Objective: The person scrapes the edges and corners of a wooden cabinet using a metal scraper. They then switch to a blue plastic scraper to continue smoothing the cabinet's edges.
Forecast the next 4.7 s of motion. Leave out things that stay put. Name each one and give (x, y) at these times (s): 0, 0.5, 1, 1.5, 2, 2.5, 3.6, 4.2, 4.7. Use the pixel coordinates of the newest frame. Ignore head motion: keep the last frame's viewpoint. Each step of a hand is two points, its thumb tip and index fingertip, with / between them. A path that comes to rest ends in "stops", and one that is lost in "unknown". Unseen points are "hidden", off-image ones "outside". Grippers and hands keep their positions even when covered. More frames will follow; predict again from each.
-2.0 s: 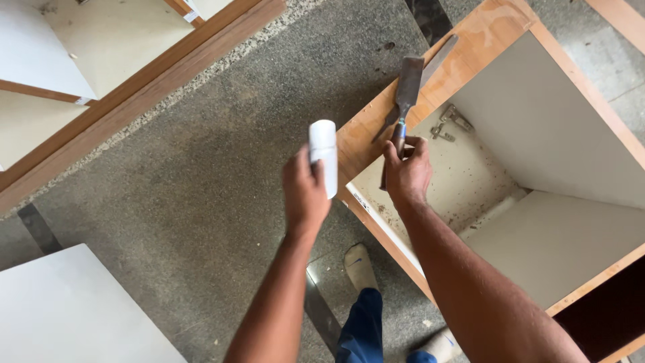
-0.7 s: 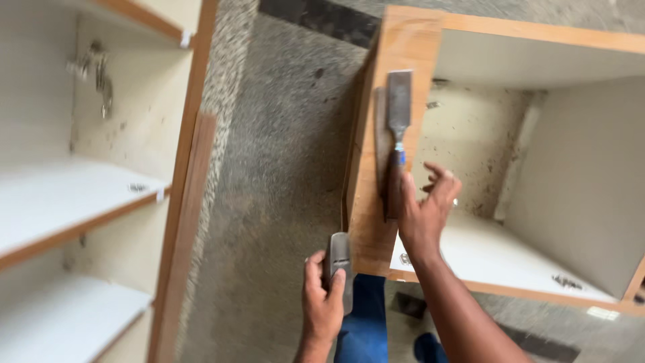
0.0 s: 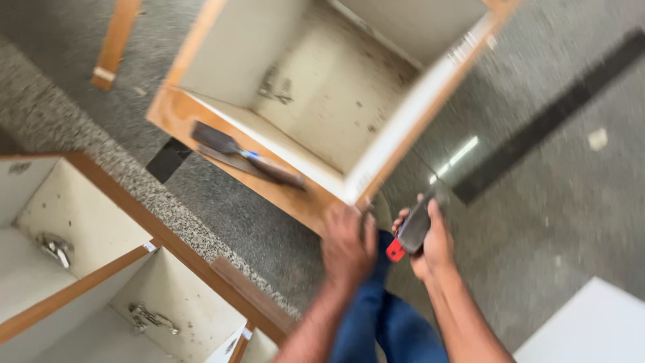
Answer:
small metal hand plane with blue and red body: (413, 228) (379, 235) (358, 222) (372, 203) (358, 227) (387, 182) (381, 189) (363, 216) (381, 192)
left hand: (370, 219)/(363, 202) (368, 194)/(359, 184) (360, 185)/(350, 187) stops
right hand: (435, 207)/(416, 203) (390, 227)/(378, 225) (373, 226)/(363, 230) (379, 204)/(371, 212) (375, 208)/(370, 211) (389, 193)/(380, 205) (379, 203)/(372, 214) (375, 206)/(370, 213) (383, 195)/(375, 205)

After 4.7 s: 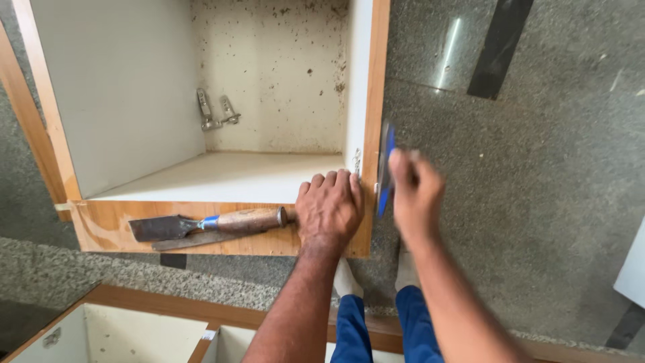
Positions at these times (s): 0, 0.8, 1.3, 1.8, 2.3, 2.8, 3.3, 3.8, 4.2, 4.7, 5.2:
small metal hand plane with blue and red body: (385, 169) (379, 219) (384, 216) (386, 156) (383, 194) (378, 252) (388, 222) (380, 197) (381, 223) (381, 221) (379, 198)
right hand: (390, 173)/(388, 189) (386, 202)/(386, 219) (391, 197)/(388, 204) (391, 156)/(389, 177) (391, 185)/(387, 198) (391, 230)/(385, 232) (393, 201)/(389, 208) (388, 179)/(386, 195) (392, 193)/(392, 206) (387, 197)/(386, 205) (386, 184)/(386, 198)

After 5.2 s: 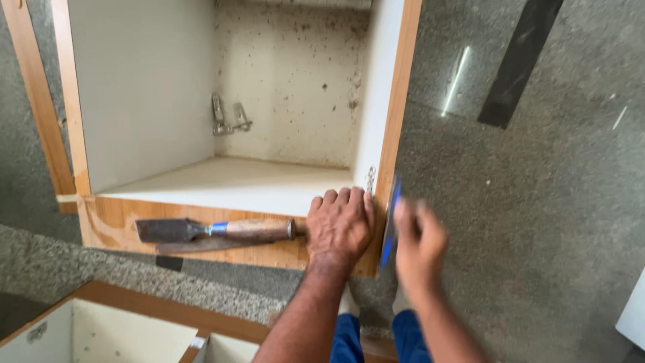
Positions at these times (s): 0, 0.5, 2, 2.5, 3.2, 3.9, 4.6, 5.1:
small metal hand plane with blue and red body: (391, 221) (398, 175) (401, 173) (402, 177) (427, 204) (457, 308) (437, 342) outside
left hand: (368, 195)/(357, 205) (370, 191)/(360, 199) (371, 192)/(360, 205) (368, 193)/(358, 203) (368, 197)/(357, 206) (387, 280)/(367, 247) (444, 356)/(438, 327) outside
right hand: (400, 208)/(397, 222) (406, 162)/(407, 182) (413, 154)/(409, 173) (414, 167)/(407, 184) (449, 186)/(415, 173) (487, 304)/(432, 259) (455, 330)/(420, 318) (370, 312)/(364, 269)

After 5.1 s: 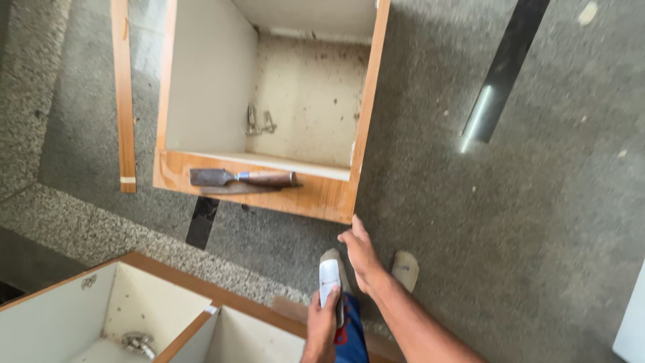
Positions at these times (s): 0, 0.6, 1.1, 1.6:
small metal hand plane with blue and red body: (331, 288) (359, 226) (380, 125) (400, 13)
left hand: (336, 288)/(338, 293) (366, 228)/(359, 226) (378, 103)/(369, 109) outside/(390, 21)
right hand: (341, 236)/(342, 212) (382, 67)/(368, 80) outside outside

